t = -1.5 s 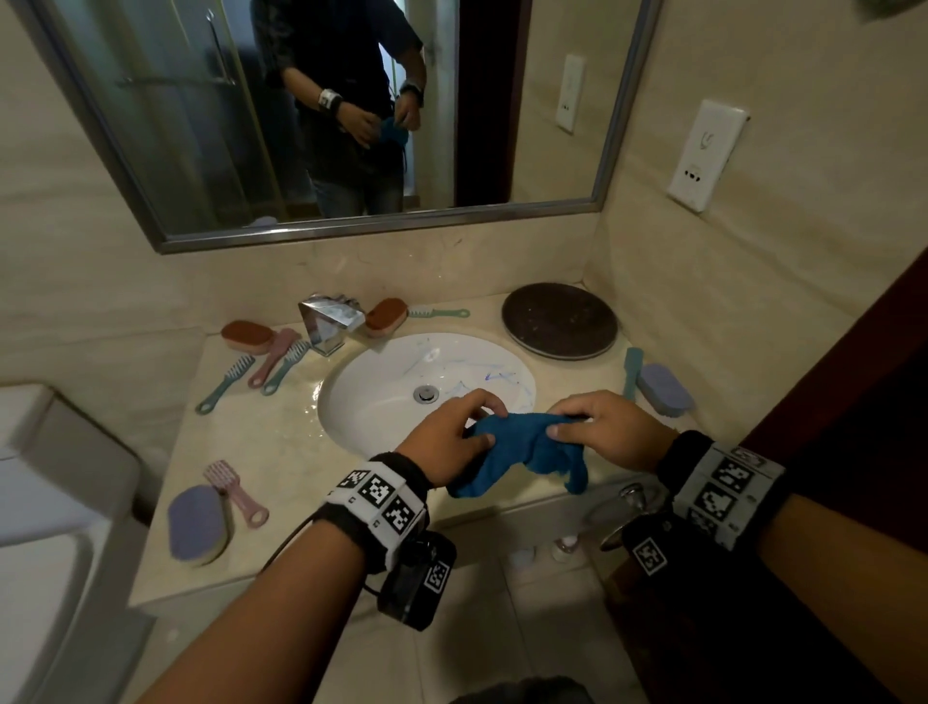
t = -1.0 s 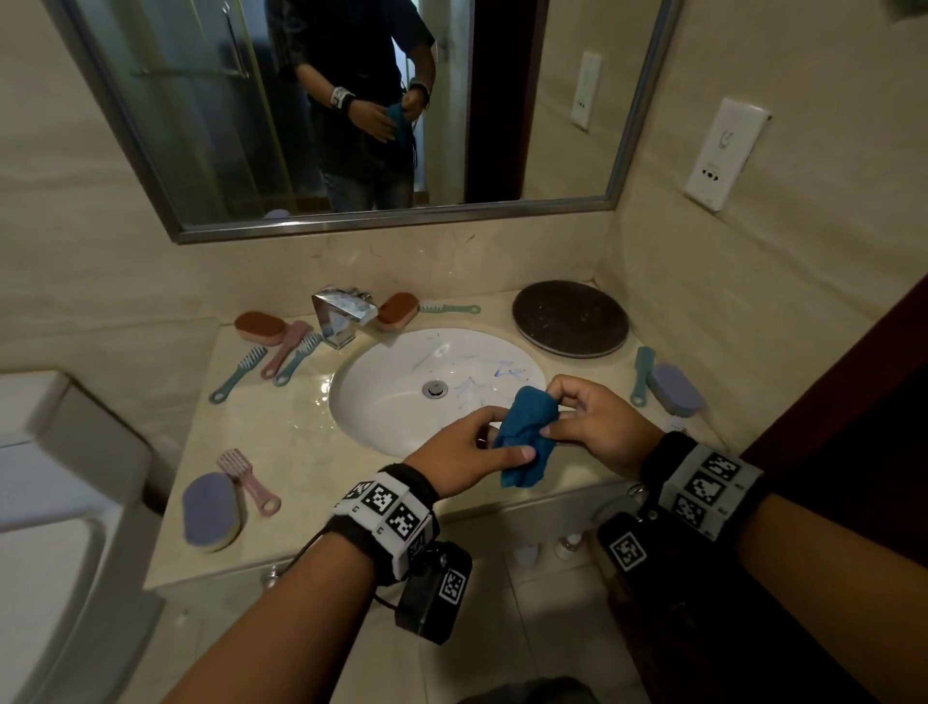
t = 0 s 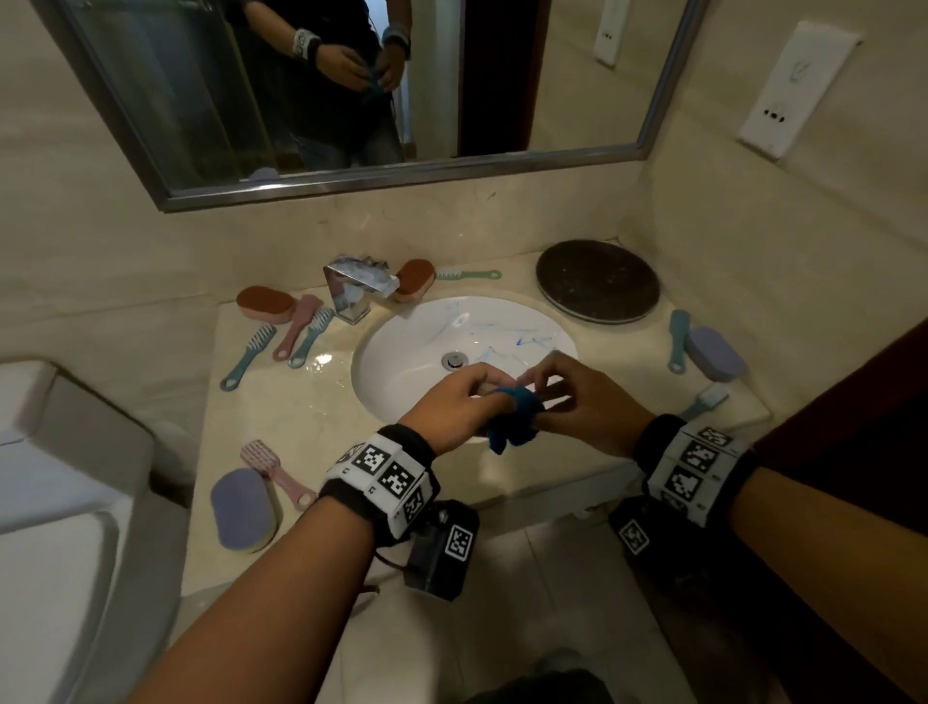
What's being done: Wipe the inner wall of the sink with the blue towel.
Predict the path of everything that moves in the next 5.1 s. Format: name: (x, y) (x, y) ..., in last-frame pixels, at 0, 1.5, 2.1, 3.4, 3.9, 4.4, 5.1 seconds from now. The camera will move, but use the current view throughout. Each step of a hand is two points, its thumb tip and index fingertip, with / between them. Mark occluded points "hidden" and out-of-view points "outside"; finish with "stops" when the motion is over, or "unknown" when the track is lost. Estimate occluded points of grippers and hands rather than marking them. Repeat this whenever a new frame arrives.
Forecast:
blue towel: (513, 415) (562, 360) (567, 348) (557, 393) (550, 348) (565, 358) (570, 358)
left hand: (511, 395)/(518, 387) (564, 363)/(563, 355) (572, 351)/(571, 342) (555, 394)/(563, 387) (554, 351)/(546, 341) (570, 364)/(568, 354) (572, 361)/(574, 353)
right hand: (527, 418)/(533, 391) (587, 355)/(597, 330) (587, 357)/(598, 331) (583, 358)/(594, 330) (592, 356)/(610, 332) stops

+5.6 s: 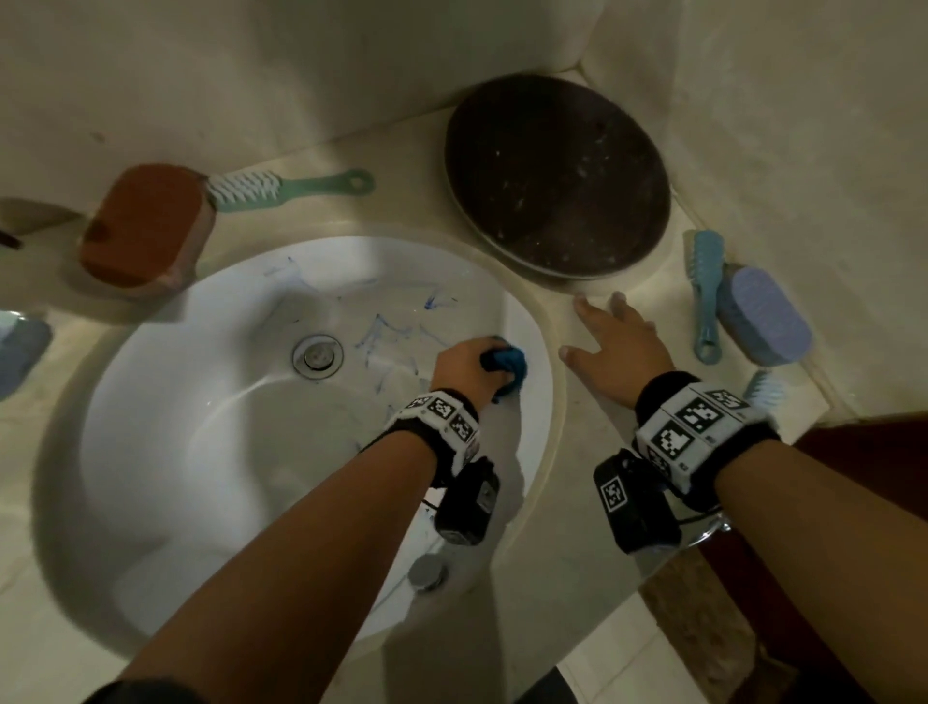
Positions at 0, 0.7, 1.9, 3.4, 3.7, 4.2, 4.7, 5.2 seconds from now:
blue towel: (506, 367) (509, 463) (397, 281) (484, 328) (399, 283) (452, 308) (481, 335) (303, 303)
left hand: (508, 377)/(505, 345) (504, 482)/(511, 450) (399, 282)/(382, 265) (486, 327)/(478, 311) (407, 293)/(391, 269) (457, 316)/(445, 294) (482, 347)/(474, 320) (313, 303)/(294, 299)
right hand: (562, 345)/(581, 294) (558, 345)/(574, 292) (426, 224)/(415, 176) (426, 225)/(413, 176) (474, 248)/(484, 189) (484, 255)/(483, 200) (484, 256)/(483, 201) (371, 223)/(376, 199)

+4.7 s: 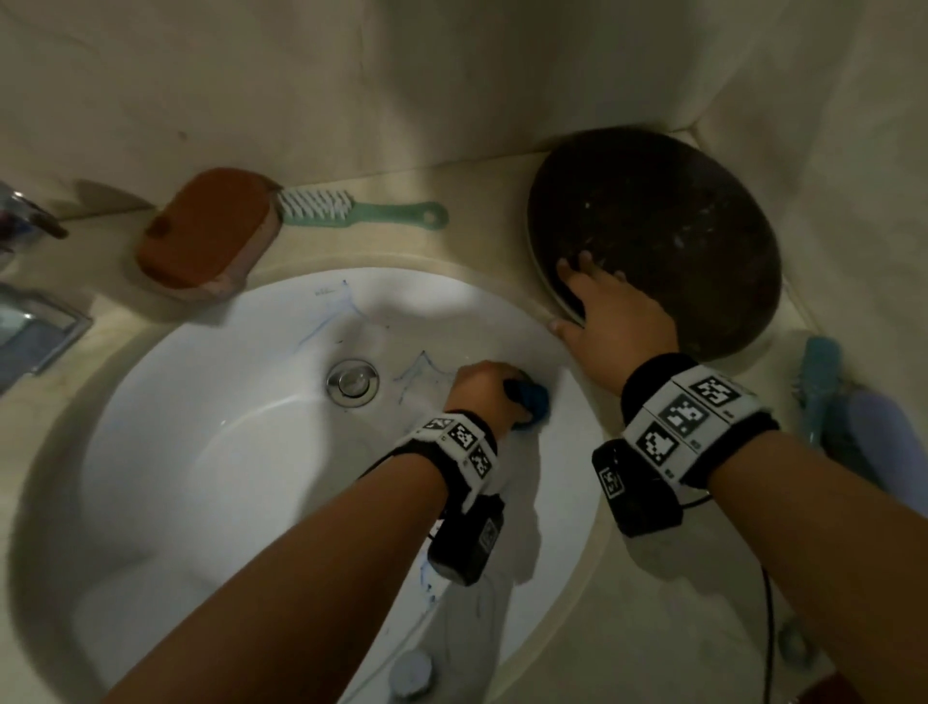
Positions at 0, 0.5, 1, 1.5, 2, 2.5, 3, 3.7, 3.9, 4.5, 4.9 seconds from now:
blue towel: (529, 399) (349, 329) (307, 309) (290, 331) (307, 309) (322, 297) (354, 309) (373, 319) (279, 350) (293, 345) (283, 354)
left hand: (528, 413)/(524, 380) (358, 331)/(341, 323) (323, 315)/(302, 310) (305, 334)/(287, 327) (316, 311)/(295, 311) (334, 298)/(314, 299) (363, 312)/(352, 305) (381, 319)/(368, 314) (275, 347)/(262, 350) (300, 339)/(288, 344) (293, 347)/(279, 352)
right hand: (551, 317)/(561, 257) (437, 261)/(447, 235) (443, 255)/(443, 228) (444, 260)/(444, 231) (446, 261)/(449, 237) (443, 261)/(445, 232) (445, 261)/(443, 229) (449, 258)/(441, 230) (449, 256)/(443, 231) (452, 260)/(444, 233) (448, 264)/(449, 249)

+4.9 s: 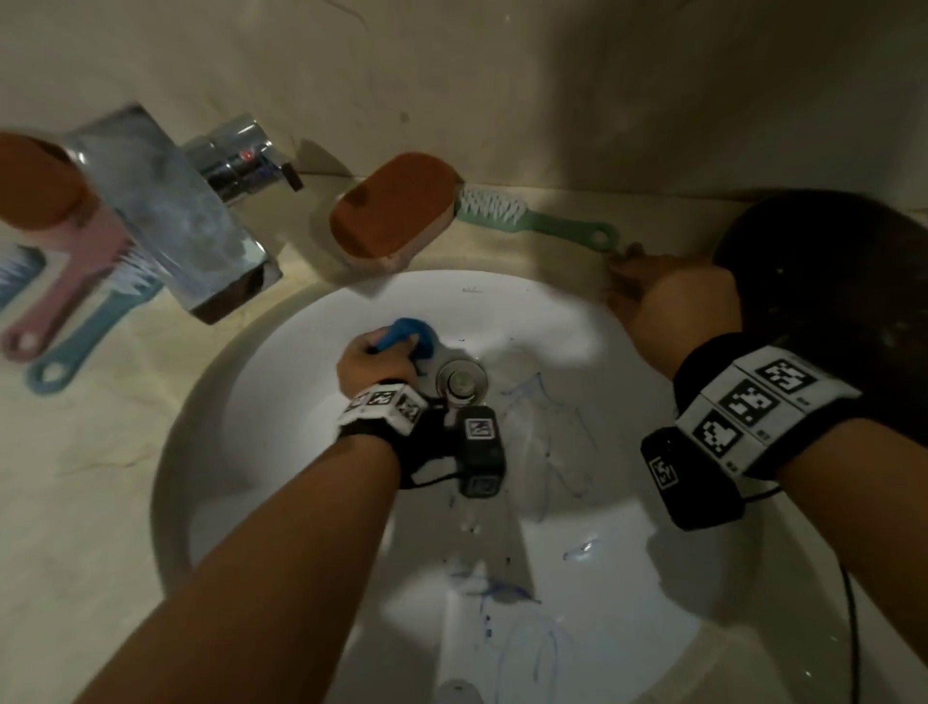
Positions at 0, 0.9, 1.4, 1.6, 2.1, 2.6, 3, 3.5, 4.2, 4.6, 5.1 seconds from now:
blue towel: (409, 337) (500, 337) (461, 333) (435, 338) (464, 337) (472, 329) (572, 363) (587, 360) (640, 484) (611, 540) (601, 570)
left hand: (420, 334)/(406, 334) (500, 337)/(498, 328) (466, 334)/(456, 326) (437, 335)/(430, 330) (461, 334)/(454, 328) (474, 331)/(465, 321) (571, 360)/(565, 344) (587, 357)/(586, 348) (640, 486)/(636, 461) (620, 544)/(606, 516) (598, 582)/(600, 541)
right hand: (607, 296)/(607, 280) (610, 289)/(611, 263) (610, 291)/(609, 258) (608, 295)/(607, 261) (628, 297)/(606, 247) (626, 294)/(604, 246) (639, 290)/(614, 246) (706, 459)/(686, 392) (755, 540)/(793, 482) (759, 554)/(795, 491) (751, 596)/(797, 540)

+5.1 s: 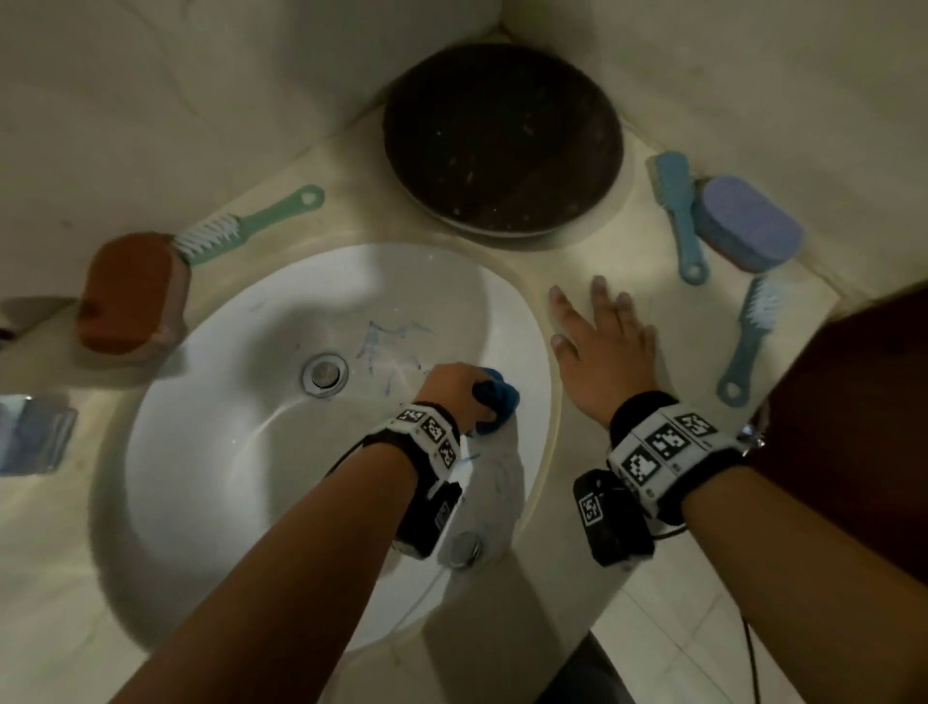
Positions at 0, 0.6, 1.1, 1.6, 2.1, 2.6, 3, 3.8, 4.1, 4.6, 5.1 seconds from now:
blue towel: (496, 401) (505, 379) (514, 435) (511, 481) (501, 496) (494, 509) (523, 397) (511, 394) (510, 379) (509, 378) (416, 324)
left hand: (496, 408)/(485, 385) (507, 390)/(500, 374) (512, 445)/(523, 413) (504, 499)/(520, 469) (506, 515)/(510, 483) (501, 529)/(503, 498) (527, 407)/(529, 383) (510, 410)/(517, 382) (510, 382)/(512, 357) (515, 386)/(505, 357) (416, 331)/(406, 298)
right hand: (558, 335)/(557, 284) (559, 331)/(556, 285) (568, 375)/(570, 317) (569, 385)/(567, 325) (570, 384)/(568, 324) (570, 384)/(567, 323) (555, 359)/(572, 276) (552, 351)/(568, 284) (551, 351)/(568, 283) (549, 352)/(567, 283) (527, 301)/(516, 217)

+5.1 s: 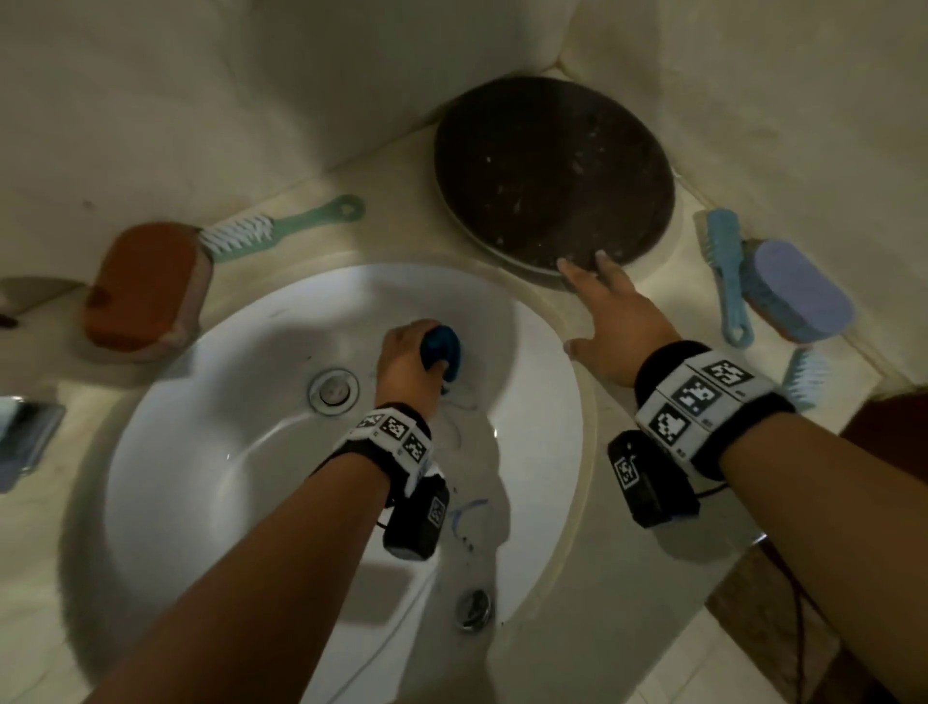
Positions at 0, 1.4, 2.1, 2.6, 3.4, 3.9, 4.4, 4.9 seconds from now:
blue towel: (441, 351) (477, 410) (496, 508) (476, 514) (481, 556) (520, 504) (492, 462) (378, 340)
left hand: (440, 359)/(433, 323) (479, 418)/(470, 398) (490, 523)/(501, 483) (472, 530)/(483, 496) (480, 568)/(490, 534) (522, 521)/(522, 490) (491, 473)/(497, 445) (379, 352)/(367, 326)
right hand: (564, 344)/(563, 256) (585, 361)/(592, 308) (580, 360)/(591, 305) (595, 405)/(597, 342) (595, 405)/(596, 342) (594, 406)/(595, 341) (528, 325)/(520, 278) (438, 243)/(422, 206)

